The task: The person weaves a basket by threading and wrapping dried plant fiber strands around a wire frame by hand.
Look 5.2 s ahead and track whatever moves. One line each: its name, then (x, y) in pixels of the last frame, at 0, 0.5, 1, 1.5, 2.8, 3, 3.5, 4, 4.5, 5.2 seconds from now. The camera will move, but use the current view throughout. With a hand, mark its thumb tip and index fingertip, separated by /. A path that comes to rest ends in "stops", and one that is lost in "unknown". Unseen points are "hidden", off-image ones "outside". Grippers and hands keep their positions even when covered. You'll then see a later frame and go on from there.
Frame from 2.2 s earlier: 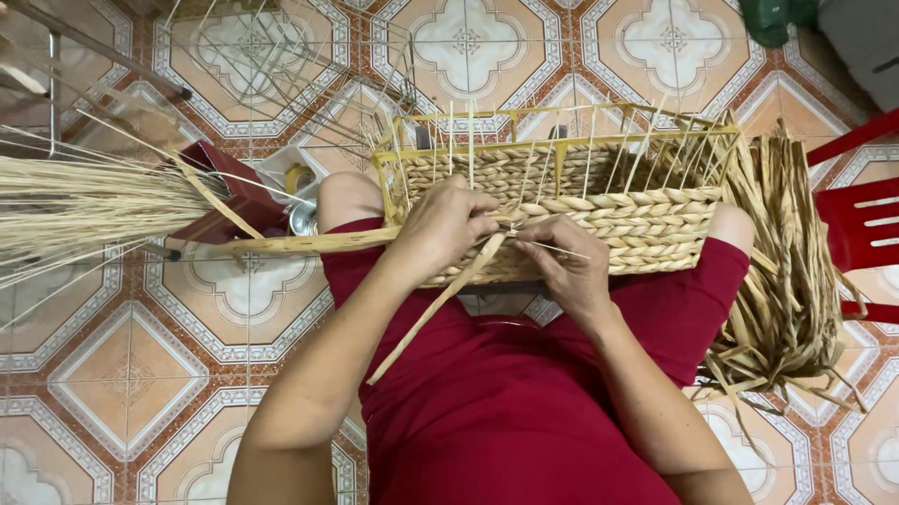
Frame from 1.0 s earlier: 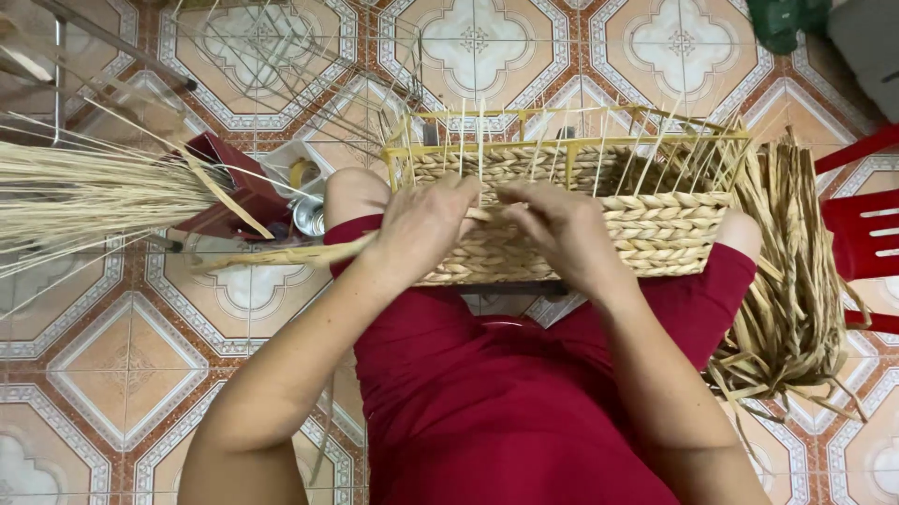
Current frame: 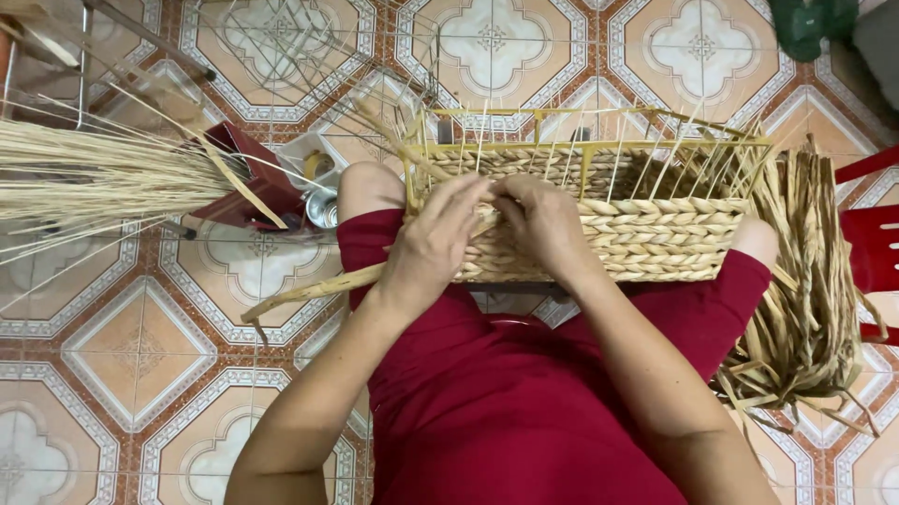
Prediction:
long wide dried fiber strand: (323, 288) (319, 292) (305, 284) (275, 168) (378, 55) (364, 60) (267, 53) (225, 166) (237, 236) (251, 239)
short thin dried fiber strand: (391, 137) (453, 213) (364, 234) (347, 223) (450, 230) (445, 232) (368, 260) (361, 271) (440, 249) (440, 257)
left hand: (484, 224)/(491, 198) (434, 217)/(425, 207) (462, 229)/(465, 216) (459, 217)/(450, 196) (461, 186)/(465, 174) (463, 190)/(469, 177) (475, 184)/(457, 183) (448, 180)/(445, 179) (394, 199)/(422, 202) (431, 226)/(411, 191)
right hand: (496, 198)/(497, 195) (497, 193)/(504, 184) (499, 196)/(506, 183) (481, 212)/(486, 199) (492, 196)/(492, 188) (493, 200)/(493, 196) (495, 204)/(494, 193) (481, 218)/(479, 182) (481, 213)/(476, 199) (476, 197)/(482, 190)

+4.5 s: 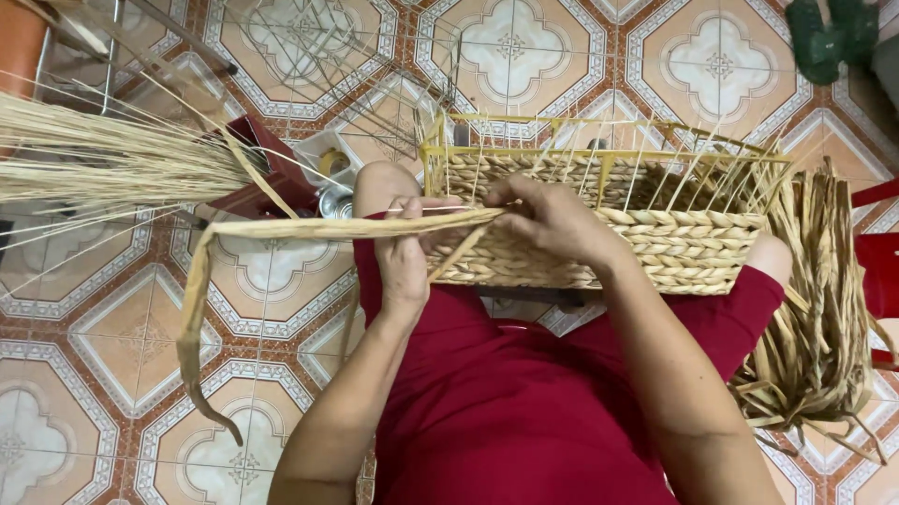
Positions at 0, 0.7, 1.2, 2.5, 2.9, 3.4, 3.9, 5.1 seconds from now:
long wide dried fiber strand: (260, 229) (275, 233) (285, 243) (289, 271) (285, 282) (292, 88) (269, 146) (337, 257)
short thin dried fiber strand: (457, 252) (456, 260) hidden (436, 217) hidden hidden hidden (401, 206)
left hand: (416, 201)/(443, 205) (451, 229)/(434, 194) (457, 251)/(466, 214) (420, 229)/(407, 216) (430, 243)/(440, 213) (441, 212)/(435, 212) (448, 212)/(454, 202) (392, 215)/(404, 197)
right hand: (500, 218)/(495, 204) (495, 203)/(502, 197) (517, 193)/(516, 188) (480, 201)/(482, 198) (473, 211)/(472, 196) (464, 210)/(471, 201) (461, 212)/(450, 202) (435, 216)/(435, 202)

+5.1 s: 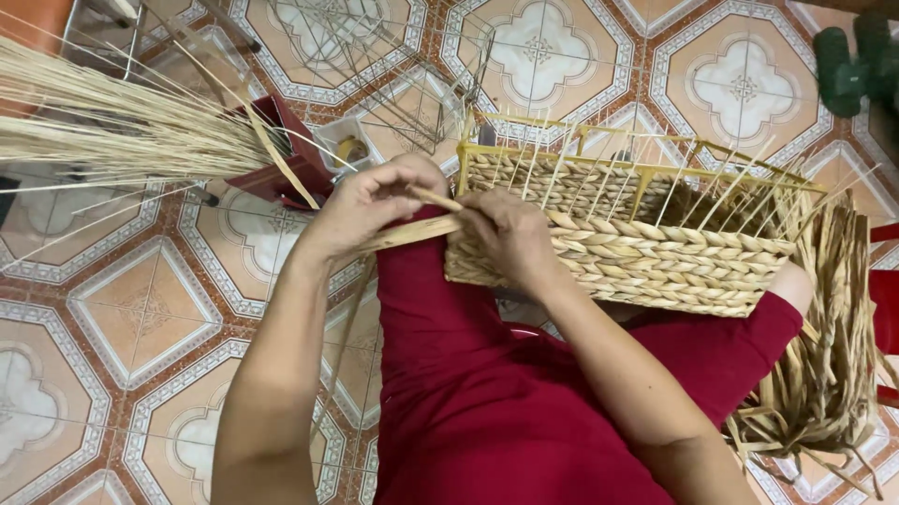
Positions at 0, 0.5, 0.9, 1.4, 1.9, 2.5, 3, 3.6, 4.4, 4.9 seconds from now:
long wide dried fiber strand: (379, 243) (421, 243) (439, 237) (448, 263) stops
short thin dried fiber strand: (435, 198) (452, 179) (434, 188) (410, 199) (420, 179) stops
long narrow dried fiber strand: hidden hidden hidden hidden hidden hidden hidden (812, 322) (577, 325) (312, 196)
left hand: (422, 206)/(435, 189) (451, 186)/(463, 180) (448, 179)/(453, 185) (399, 206)/(399, 197) (362, 187)/(354, 177) (485, 205)/(487, 193) (633, 297)/(648, 292) (653, 293)/(665, 283) (471, 151)/(492, 167) (302, 218)/(316, 192)
right hand: (465, 211)/(467, 197) (473, 190)/(478, 178) (464, 197)/(463, 186) (792, 235)/(795, 221) (830, 278)/(834, 268) (819, 298)/(820, 290) (885, 323)/(890, 320) (847, 336)/(848, 326) (672, 324)/(657, 313) (496, 212)/(496, 194)

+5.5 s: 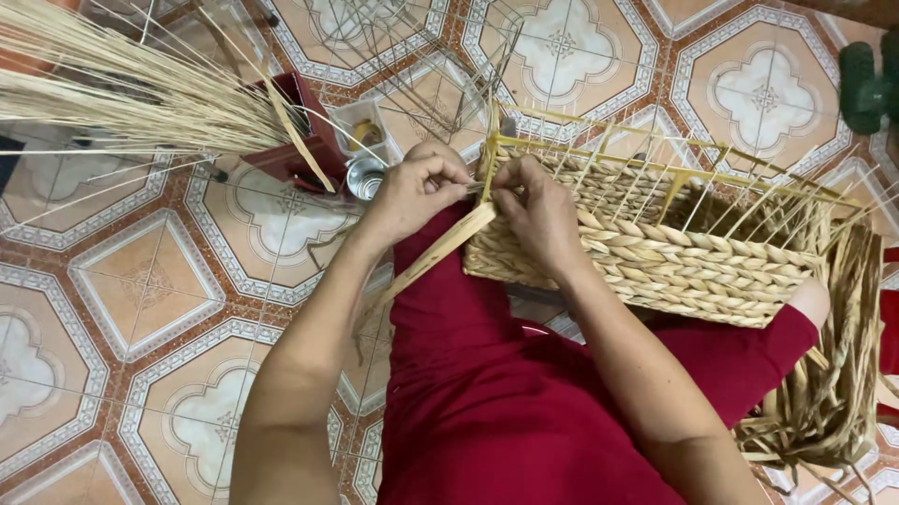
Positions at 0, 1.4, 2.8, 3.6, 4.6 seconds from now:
woven basket on wire frame: (657, 229) (651, 230) (650, 226) (649, 224) (638, 224)
long wide dried fiber strand: (400, 281) (400, 281) (400, 281) (400, 281) (460, 129)
long narrow dried fiber strand: (330, 241) (296, 203) (312, 277) (322, 181) (359, 165)
left hand: (462, 190)/(459, 183) (443, 213)/(434, 197) (467, 190)/(470, 177) (485, 199)/(485, 193) (470, 190)/(471, 194)
right hand: (498, 193)/(506, 179) (460, 197)/(471, 189) (482, 207)/(473, 188) (504, 180)/(505, 177) (526, 207)/(524, 200)

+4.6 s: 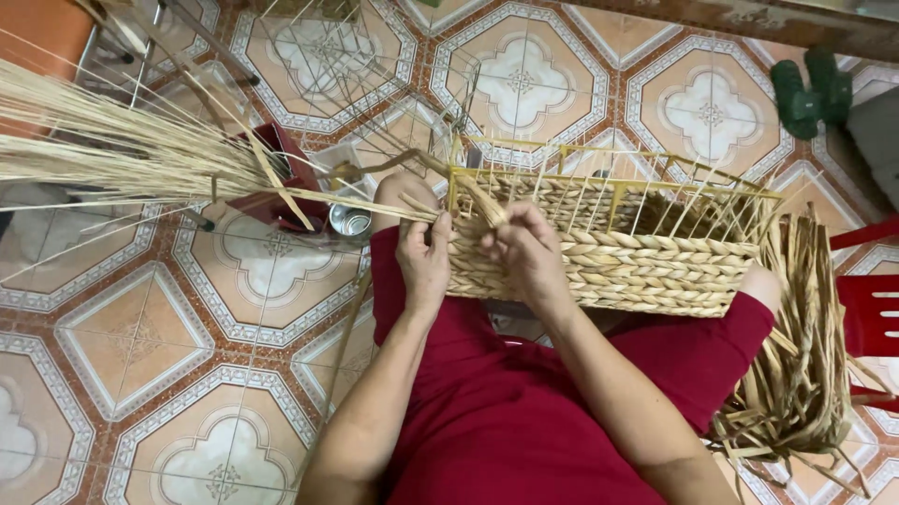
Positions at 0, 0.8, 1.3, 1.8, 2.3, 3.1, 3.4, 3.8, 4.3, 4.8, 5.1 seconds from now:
long wide dried fiber strand: (428, 161) (566, 273) (564, 414) (648, 395) (601, 404) (584, 409) (689, 309) (697, 255) (612, 250) (559, 227) (563, 234)
long narrow dried fiber strand: (337, 201) (308, 207) (415, 346) (601, 389) (638, 243) (615, 279) (580, 297) (563, 289) (546, 317) (570, 355) (572, 349)
left hand: (445, 216)/(447, 220) (446, 217)/(441, 213) (449, 221)/(460, 208) (463, 224)/(468, 206) (471, 210)/(474, 203) (469, 198)/(476, 193) (469, 203)/(481, 210) (487, 223)/(495, 213) (475, 211)/(480, 204) (497, 223)/(508, 212) (483, 201)/(488, 191)
right hand: (499, 228)/(497, 222) (580, 321)/(564, 305) (638, 437)/(613, 448) (504, 220)/(494, 201) (480, 239)/(480, 231) (502, 285)/(493, 263) (558, 243)/(552, 232) (586, 217)/(581, 211) (506, 204)/(505, 196) (574, 238)/(588, 207) (580, 249)/(599, 245)

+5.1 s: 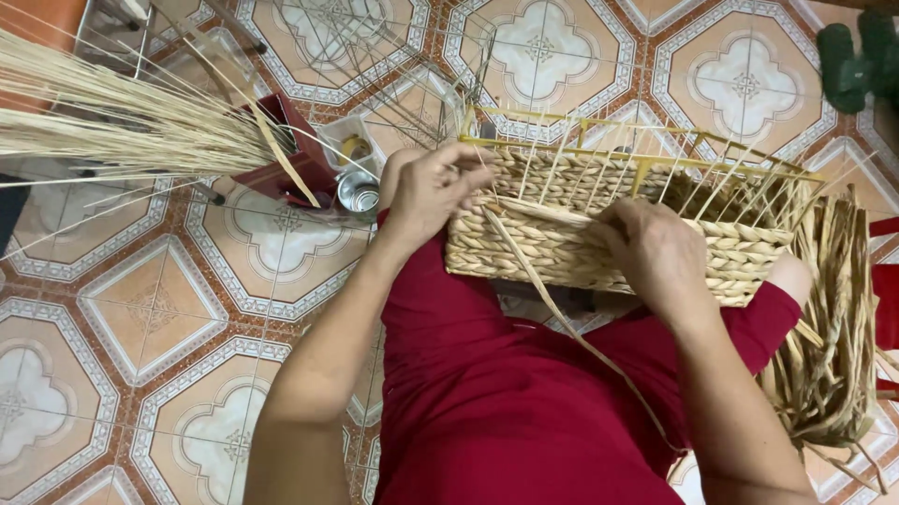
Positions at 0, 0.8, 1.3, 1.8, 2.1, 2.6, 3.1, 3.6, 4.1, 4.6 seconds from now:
long wide dried fiber strand: (569, 217) (546, 217) (526, 227) (613, 280) (606, 277) (588, 205) (683, 221) (601, 212) (600, 220) (587, 230)
long narrow dried fiber strand: (576, 337) (577, 178) (668, 84) (733, 255) (726, 276) (678, 270) (634, 265) (593, 260) (594, 258) (756, 287)
left hand: (487, 183)/(493, 173) (513, 205)/(507, 199) (508, 187)/(508, 184) (524, 185)/(526, 197) (490, 180)/(496, 179) (547, 221)/(542, 205) (523, 195)/(529, 191) (540, 208)/(556, 195) (521, 180)/(524, 178) (556, 207)/(558, 206)
right hand: (587, 233)/(608, 229) (570, 205)/(575, 196) (561, 196)/(552, 192) (599, 230)/(610, 217) (611, 238)/(618, 219) (615, 224)/(616, 207) (569, 185)/(568, 180) (619, 224)/(629, 192) (625, 234)/(640, 228) (607, 239)/(612, 232)

